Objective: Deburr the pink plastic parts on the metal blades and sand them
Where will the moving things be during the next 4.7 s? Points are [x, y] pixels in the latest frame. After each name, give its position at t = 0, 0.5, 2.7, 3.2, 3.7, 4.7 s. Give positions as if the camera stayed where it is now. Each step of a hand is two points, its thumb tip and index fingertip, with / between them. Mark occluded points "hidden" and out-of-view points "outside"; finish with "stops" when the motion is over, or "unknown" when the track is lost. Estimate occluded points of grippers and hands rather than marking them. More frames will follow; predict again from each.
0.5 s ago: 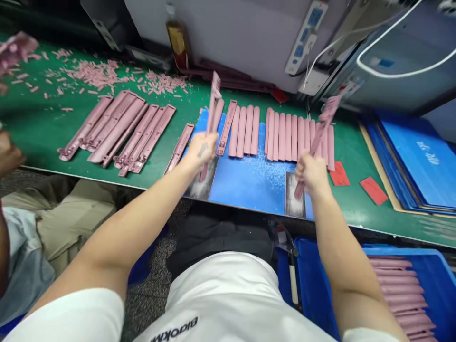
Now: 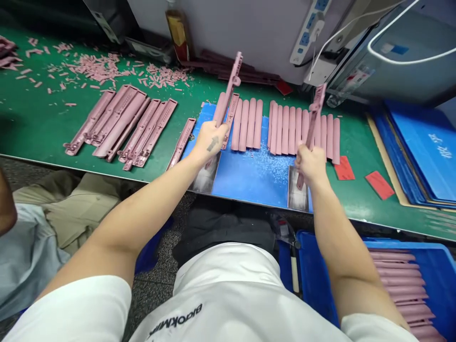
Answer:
long pink plastic shell: [227, 103] [199, 79] [215, 113] [217, 109] stops
long pink plastic shell: [311, 135] [365, 127] [226, 114] stops
long pink plastic shell: [182, 143] [182, 143] [182, 143] [161, 145] [199, 184] hidden
left hand: [228, 107]/[215, 122] [219, 115]/[206, 141] [207, 118]/[217, 110] [117, 137]/[123, 130] [158, 143]/[164, 135] [172, 116]/[169, 129]
right hand: [316, 119]/[315, 144] [334, 136]/[321, 160] [225, 108]/[224, 108] [179, 141]/[188, 138] [214, 172]/[226, 171] unknown

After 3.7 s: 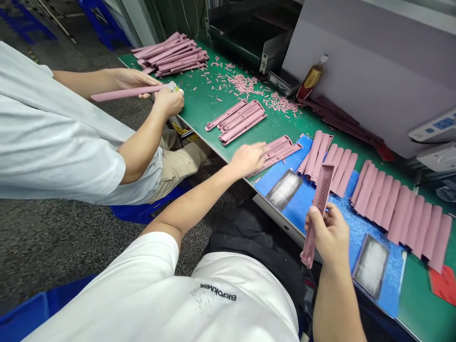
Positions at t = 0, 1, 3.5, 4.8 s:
long pink plastic shell: [318, 213] hidden outside outside
long pink plastic shell: hidden [290, 124] [335, 140] [306, 160]
long pink plastic shell: [272, 153] hidden [294, 181] [294, 181]
long pink plastic shell: [279, 157] hidden [327, 191] [327, 191]
left hand: [261, 153]/[266, 149] [309, 149]/[294, 154] [335, 157]/[307, 167] [336, 174]/[311, 181]

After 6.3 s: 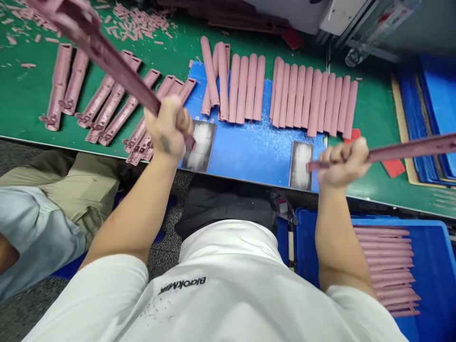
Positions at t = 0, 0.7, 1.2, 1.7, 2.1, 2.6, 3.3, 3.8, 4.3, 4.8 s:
long pink plastic shell: [388, 152] [404, 139] [375, 99] [403, 100] [385, 131] [385, 106] [391, 135] [312, 107] [303, 99] [305, 101]
long pink plastic shell: [121, 71] [128, 79] [181, 55] [166, 53] [143, 66] [167, 58] [135, 108] [272, 100] [287, 94] [284, 93]
left hand: [183, 80]/[172, 114] [191, 96]/[177, 123] [200, 79]/[191, 93] [196, 76]/[189, 103] [190, 93]/[189, 122] [205, 81]/[196, 112] [232, 90]/[234, 92] [284, 91]/[289, 89] [284, 123]/[287, 122] [282, 129]/[278, 119]
right hand: [364, 125]/[348, 149] [366, 124]/[346, 150] [346, 100]/[336, 127] [366, 118]/[341, 140] [348, 126]/[328, 147] [345, 109]/[326, 134] [346, 99]/[330, 104] [311, 100]/[302, 88] [297, 135]/[299, 128] [305, 134]/[305, 125]

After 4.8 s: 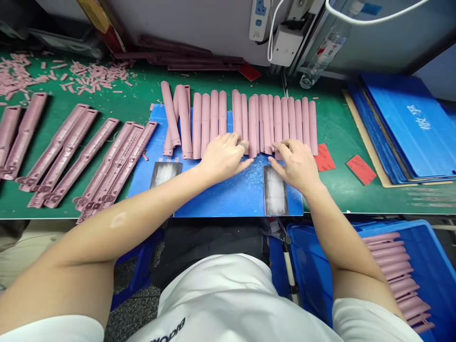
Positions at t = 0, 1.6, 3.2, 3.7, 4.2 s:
long pink plastic shell: [114, 170] [142, 151] [180, 106] [209, 109] [160, 101]
long pink plastic shell: [130, 163] hidden [324, 148] [308, 145] [318, 157]
left hand: [248, 155]/[244, 145] [87, 228]/[104, 210] [172, 170]/[164, 199] [178, 172]/[165, 198] [160, 177]/[150, 205]

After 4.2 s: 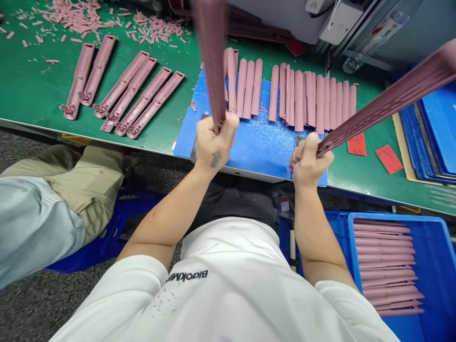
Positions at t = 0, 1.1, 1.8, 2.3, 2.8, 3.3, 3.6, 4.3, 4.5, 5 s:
long pink plastic shell: [214, 62] [182, 66] [192, 71] [193, 145] [202, 168] [128, 120] [79, 64] [159, 74] [175, 73] [167, 78]
long pink plastic shell: [378, 109] [393, 142] [364, 135] [357, 143] [350, 153] [366, 191] [379, 142] [370, 147] [377, 129] [369, 135]
left hand: [233, 109]/[213, 138] [221, 101]/[202, 133] [220, 112]/[197, 138] [197, 150]/[204, 165] [202, 168]/[203, 152] [187, 131]/[188, 135] [177, 100]/[183, 116] [199, 93]/[191, 118] [200, 101]/[190, 123] [197, 95]/[190, 127]
right hand: [320, 132]/[312, 159] [342, 131]/[326, 162] [328, 133]/[320, 168] unknown

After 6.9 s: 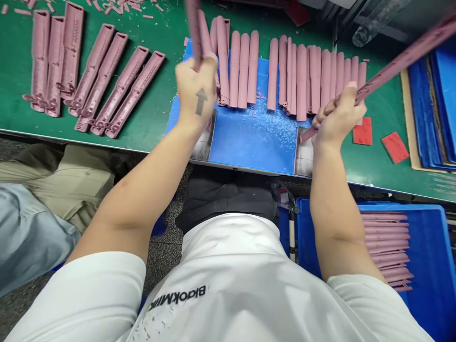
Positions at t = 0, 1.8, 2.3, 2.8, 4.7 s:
long pink plastic shell: [195, 38] [88, 117] [102, 169] [140, 175] hidden
long pink plastic shell: [378, 81] [411, 174] [393, 191] [402, 238] hidden
left hand: [213, 58]/[198, 83] [196, 115]/[180, 148] [183, 143]/[178, 166] [291, 102]/[262, 115] [246, 159]/[256, 151]
right hand: [352, 76]/[336, 112] [355, 143]/[329, 160] [347, 159]/[327, 173] [351, 182]/[331, 186] unknown

